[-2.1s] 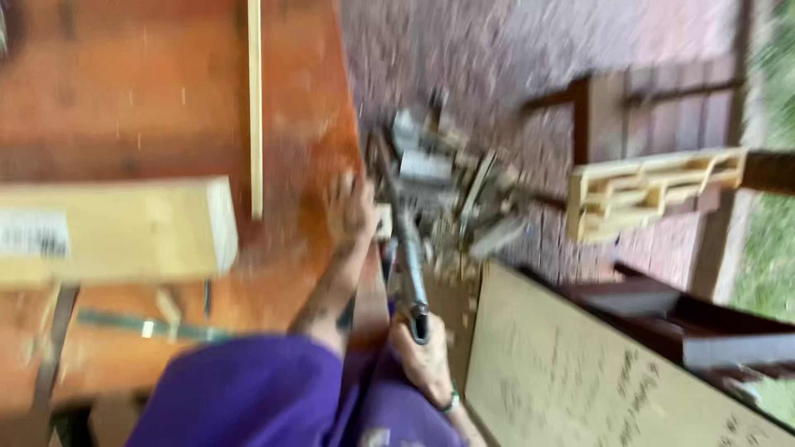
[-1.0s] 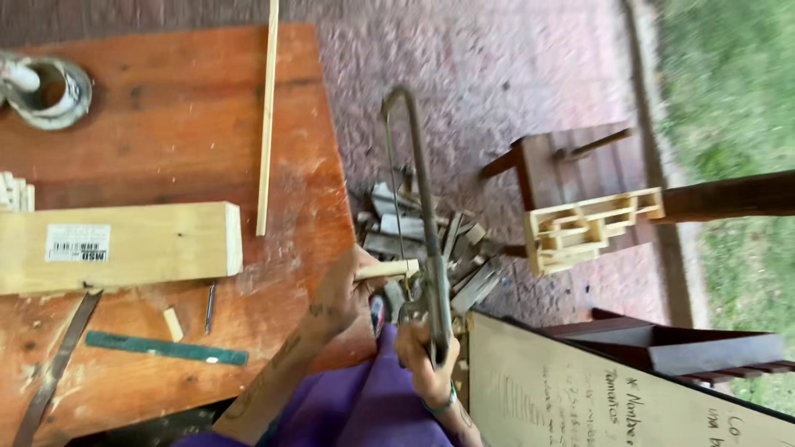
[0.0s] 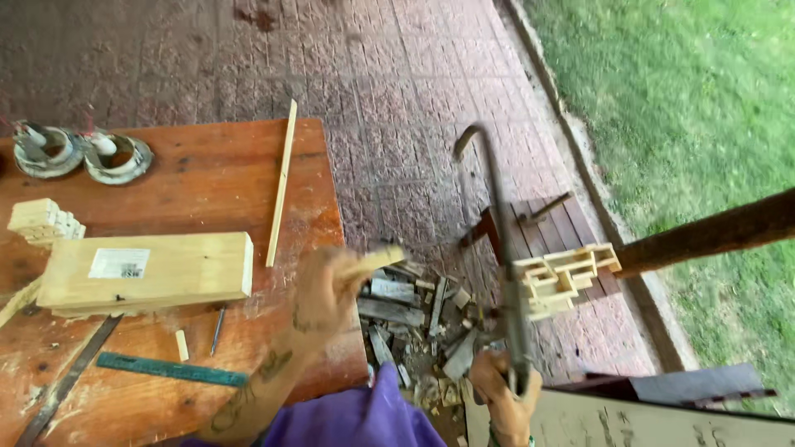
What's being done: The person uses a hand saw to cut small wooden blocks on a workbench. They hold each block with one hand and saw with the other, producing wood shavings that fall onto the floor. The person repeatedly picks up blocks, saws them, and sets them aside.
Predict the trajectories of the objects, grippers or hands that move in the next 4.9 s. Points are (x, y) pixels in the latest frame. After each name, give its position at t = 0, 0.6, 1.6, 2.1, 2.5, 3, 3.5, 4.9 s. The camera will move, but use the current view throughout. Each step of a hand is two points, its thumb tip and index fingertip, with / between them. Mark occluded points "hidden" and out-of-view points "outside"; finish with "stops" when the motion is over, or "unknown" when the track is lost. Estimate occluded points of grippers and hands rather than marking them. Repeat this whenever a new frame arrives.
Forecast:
metal hacksaw: (503, 261) (394, 301) (368, 280) (374, 293) (375, 288) (367, 269) (370, 281) (363, 259)
small pale wooden block: (370, 262) (341, 295) (349, 292) (349, 291) (352, 290) (350, 289) (350, 295) (355, 289)
left hand: (351, 275)/(355, 260) (343, 304)/(332, 285) (343, 307)/(335, 282) (341, 293)/(334, 279) (346, 287)/(343, 284) (343, 293)/(336, 283) (343, 307)/(335, 280) (350, 271)/(342, 272)
right hand: (488, 365)/(492, 361) (397, 375)/(411, 392) (365, 330)/(372, 343) (377, 353)/(379, 364) (367, 348)/(371, 361) (364, 319)/(362, 320) (369, 322)/(370, 324) (358, 306)/(361, 318)

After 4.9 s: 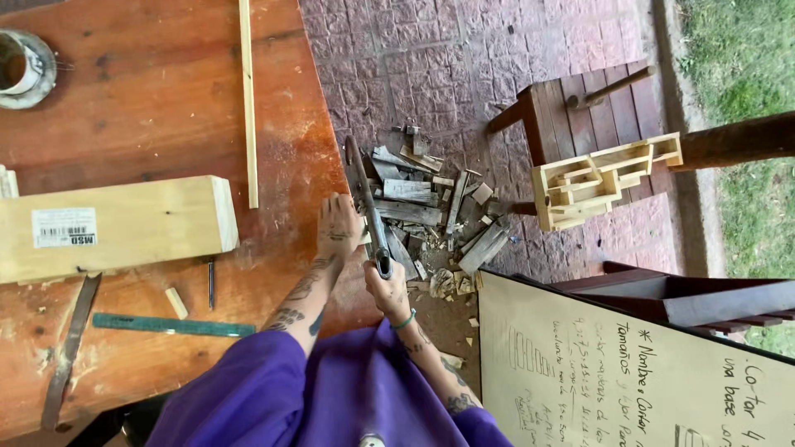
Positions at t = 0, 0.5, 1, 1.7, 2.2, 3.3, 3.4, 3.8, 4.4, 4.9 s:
metal hacksaw: (370, 209) (379, 219) (377, 215) (381, 228) (395, 251) (385, 232) (397, 244) (400, 243) (380, 215) (371, 210)
right hand: (368, 270)/(373, 286) (375, 280)/(381, 294) (372, 287)/(375, 297) (381, 289)/(386, 302) (393, 326)/(402, 338) (388, 289)/(388, 302) (392, 320)/(396, 333) (397, 323)/(409, 338) (383, 285)/(392, 292) (362, 281)/(374, 290)

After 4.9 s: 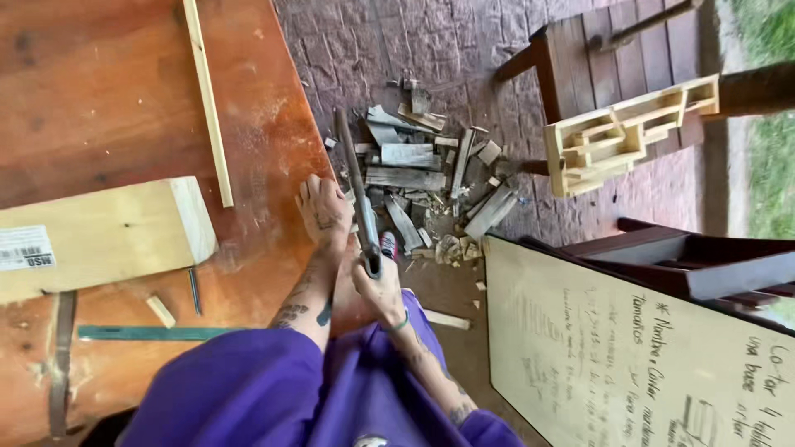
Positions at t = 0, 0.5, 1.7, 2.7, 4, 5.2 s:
metal hacksaw: (360, 196) (363, 198) (361, 204) (370, 213) (369, 212) (396, 256)
left hand: (333, 194)/(334, 205) (332, 192)/(331, 197) (335, 189)/(334, 189) (338, 187)/(337, 200) stops
right hand: (354, 279)/(369, 284) (367, 275)/(374, 285) (363, 293)/(372, 289) (370, 298)/(377, 311) (372, 303)/(382, 314) (411, 346)/(415, 355)

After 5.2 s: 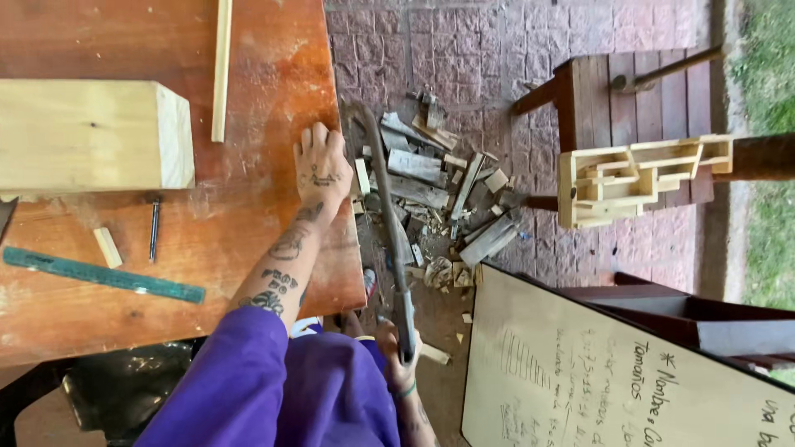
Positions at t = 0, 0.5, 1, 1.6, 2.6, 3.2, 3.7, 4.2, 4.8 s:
metal hacksaw: (390, 233) (383, 236) (375, 216) (368, 204) (381, 202) (377, 175) (364, 149) (365, 133) (373, 142)
right hand: (390, 339)/(392, 354) (384, 337)/(384, 346) (372, 314)/(367, 311) (377, 305)/(377, 315) (380, 297)/(386, 315) (371, 276)/(370, 286) (364, 242)/(366, 267) (372, 227)/(377, 255) (368, 239)/(360, 261)

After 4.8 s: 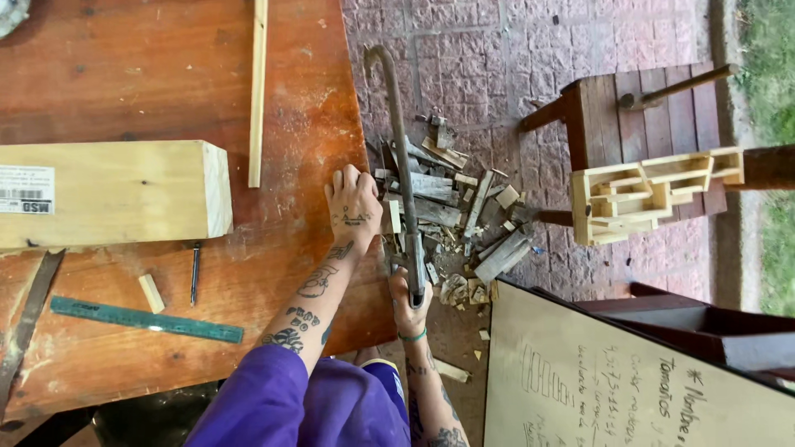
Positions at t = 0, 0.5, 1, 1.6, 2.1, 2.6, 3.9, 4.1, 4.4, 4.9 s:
metal hacksaw: (405, 180) (395, 182) (408, 183) (430, 197) (432, 263) (428, 273) (430, 284) (429, 275) (411, 226) (399, 179)
right hand: (404, 274)/(395, 295) (397, 274)/(397, 293) (403, 273)/(398, 283) (411, 301)/(412, 311) (433, 371)/(460, 393) (427, 393)/(434, 411) (429, 391)/(445, 423) (434, 389)/(442, 419) (413, 303)/(418, 333) (393, 244)/(393, 253)

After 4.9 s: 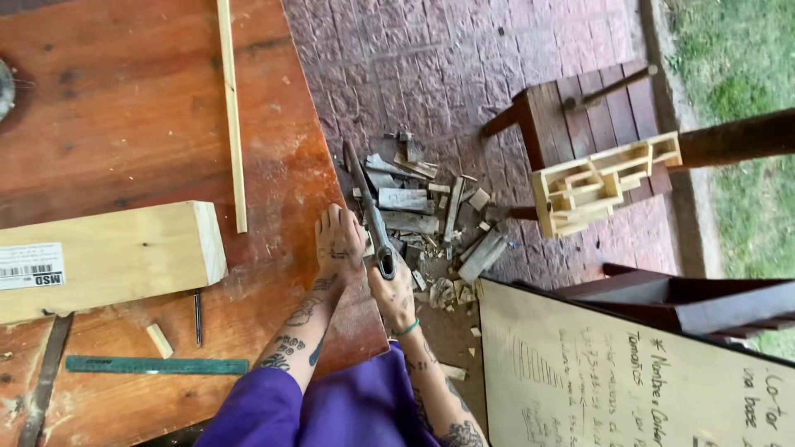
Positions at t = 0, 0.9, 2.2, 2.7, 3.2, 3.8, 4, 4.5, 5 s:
metal hacksaw: (370, 211) (366, 206) (381, 239) (377, 252) (380, 253) (371, 227) (400, 287) (375, 231) (380, 239)
right hand: (372, 268)/(373, 276) (367, 273)/(369, 284) (387, 323)/(394, 339) (382, 336)/(399, 354) (389, 345)/(396, 358) (384, 311)/(392, 325) (406, 362)/(411, 370) (393, 307)/(400, 320) (394, 320)/(401, 333)

